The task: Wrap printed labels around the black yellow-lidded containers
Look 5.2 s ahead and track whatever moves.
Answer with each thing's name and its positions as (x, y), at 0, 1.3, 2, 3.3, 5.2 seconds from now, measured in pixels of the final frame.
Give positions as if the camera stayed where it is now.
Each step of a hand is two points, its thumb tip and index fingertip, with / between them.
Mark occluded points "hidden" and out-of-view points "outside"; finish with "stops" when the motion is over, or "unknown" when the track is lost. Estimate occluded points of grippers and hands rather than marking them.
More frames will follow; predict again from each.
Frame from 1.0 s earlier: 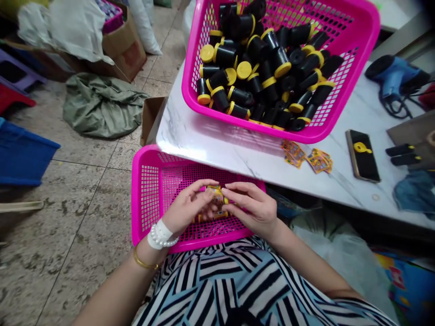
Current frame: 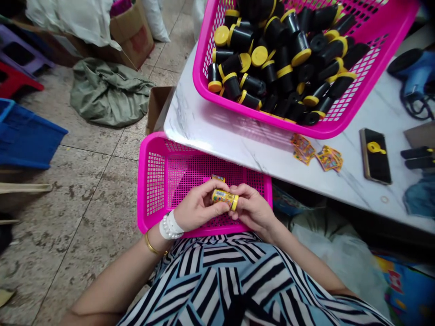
left hand: (230, 210)/(232, 195) (230, 197)/(228, 192) (223, 204)/(226, 191) (222, 184)/(220, 199) unknown
right hand: (235, 201)/(233, 195) (229, 203)/(231, 193) (230, 197)/(225, 193) (226, 212)/(221, 209) unknown

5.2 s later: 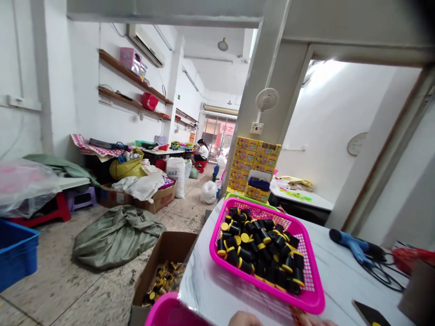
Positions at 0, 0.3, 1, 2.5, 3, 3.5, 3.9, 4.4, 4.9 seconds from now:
black container with yellow lid: hidden hidden hidden hidden hidden (270, 267) outside outside outside

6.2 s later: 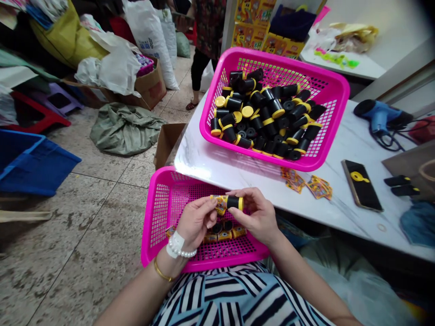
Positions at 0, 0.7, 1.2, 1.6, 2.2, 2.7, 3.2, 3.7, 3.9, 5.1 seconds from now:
black container with yellow lid: (235, 203) (225, 209) (219, 218) (220, 220) (218, 221) (218, 218) (222, 199) (244, 218) stops
yellow printed label sleeve: (221, 204) (217, 210) (217, 218) (218, 220) (217, 220) (217, 216) (222, 198) (244, 218) stops
yellow printed label sleeve: hidden hidden hidden hidden hidden hidden hidden (296, 177) (285, 172) (227, 210)
left hand: (218, 199)/(219, 203) (228, 215)/(227, 209) (230, 222)/(228, 211) (224, 221)/(225, 212) (220, 210)/(219, 218) (220, 214)/(220, 219) (222, 211)/(221, 207) (218, 217)/(217, 217) (228, 214)/(225, 214) (214, 204)/(213, 214)
right hand: (231, 210)/(237, 198) (227, 223)/(228, 201) (233, 223)/(229, 210) (230, 225)/(228, 212) (230, 223)/(226, 216) (229, 224)/(228, 219) (242, 206)/(238, 192) (309, 177)/(306, 175) (289, 175)/(287, 175) (232, 202)/(235, 215)

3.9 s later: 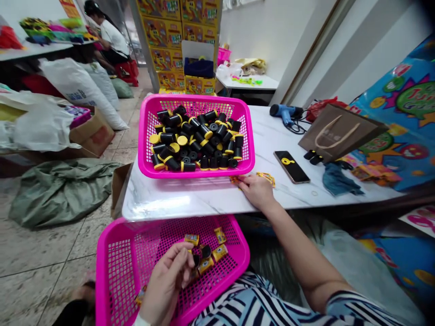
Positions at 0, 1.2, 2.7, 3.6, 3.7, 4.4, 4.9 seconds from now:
black container with yellow lid: hidden hidden (189, 166) (199, 209) (197, 208) (182, 233) (188, 231)
yellow printed label sleeve: (236, 180) (190, 242) (175, 250) (176, 235) (174, 235) (172, 240) (173, 241)
left hand: (188, 247)/(192, 247) (170, 245)/(175, 254) (171, 251)/(178, 250) (173, 237)/(176, 232) (173, 236)/(177, 231) (170, 239)/(170, 240) (170, 241)/(175, 242)
right hand: (239, 182)/(240, 182) (193, 231)/(201, 242) (181, 175)/(188, 166) (201, 212)/(194, 196) (201, 212)/(194, 197) (184, 237)/(186, 227) (188, 238)/(191, 226)

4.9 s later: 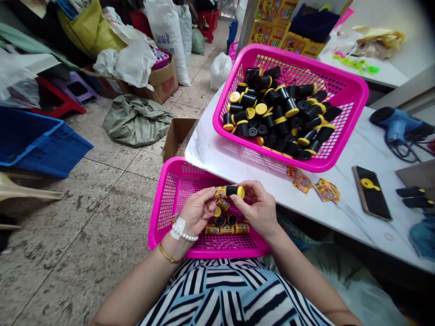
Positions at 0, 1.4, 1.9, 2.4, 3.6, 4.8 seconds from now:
black container with yellow lid: (235, 191) (233, 180) (209, 170) stops
yellow printed label sleeve: (220, 192) (221, 179) (199, 169) (202, 166) (203, 168) (206, 165)
left hand: (218, 190)/(219, 194) (219, 183)/(216, 174) (206, 171)/(202, 175) (208, 165)/(204, 166) (206, 171)/(205, 166) (206, 158)/(211, 175)
right hand: (234, 196)/(238, 188) (232, 189)/(235, 174) (214, 177)/(208, 166) (221, 172)/(216, 166) (215, 173)/(211, 167) (214, 177)/(210, 165)

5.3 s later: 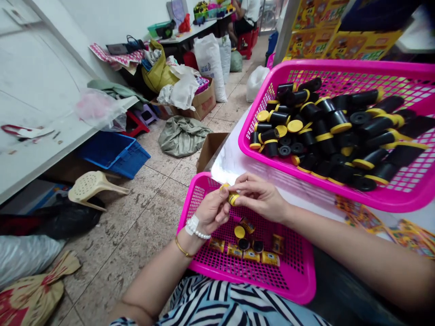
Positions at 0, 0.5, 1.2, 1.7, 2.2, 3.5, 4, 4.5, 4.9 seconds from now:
black container with yellow lid: (232, 197) (231, 197) (232, 197) (228, 192) (228, 188) (206, 246) (206, 246) (206, 246) hidden
yellow printed label sleeve: (227, 190) (226, 190) (230, 192) (223, 192) (225, 188) (206, 246) (206, 246) (206, 246) hidden
yellow printed label sleeve: hidden hidden hidden hidden hidden hidden (348, 199) (268, 207) (254, 228)
left hand: (228, 187)/(232, 195) (229, 188)/(231, 196) (229, 183)/(234, 198) (227, 185)/(228, 191) (229, 187)/(232, 187) (223, 225)/(221, 208) (252, 236)/(253, 229) (270, 215)/(267, 212) (258, 222)/(255, 224)
right hand: (237, 199)/(232, 193) (238, 200)/(235, 197) (237, 202)/(235, 199) (235, 200)/(234, 186) (237, 196)/(234, 187) (311, 212)/(304, 211) (347, 204)/(347, 205) (275, 220)/(270, 213) (258, 218)/(259, 223)

